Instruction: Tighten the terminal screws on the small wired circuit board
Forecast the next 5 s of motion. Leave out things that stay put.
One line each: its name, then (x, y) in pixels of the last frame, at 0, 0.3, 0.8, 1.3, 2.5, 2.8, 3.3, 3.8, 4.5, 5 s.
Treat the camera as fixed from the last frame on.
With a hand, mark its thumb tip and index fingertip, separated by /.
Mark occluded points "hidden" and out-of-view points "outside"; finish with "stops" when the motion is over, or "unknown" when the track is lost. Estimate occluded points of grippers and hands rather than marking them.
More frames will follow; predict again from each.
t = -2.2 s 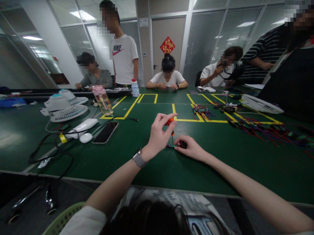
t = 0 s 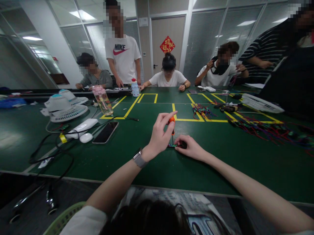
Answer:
left hand: (174, 122)/(178, 114) (179, 126)/(181, 119) (177, 125)/(181, 118) (179, 126)/(180, 120) (175, 122)/(178, 118) (177, 124)/(179, 119) (178, 124)/(180, 118) (176, 122)/(182, 113) (172, 120)/(175, 115) (171, 120)/(177, 114)

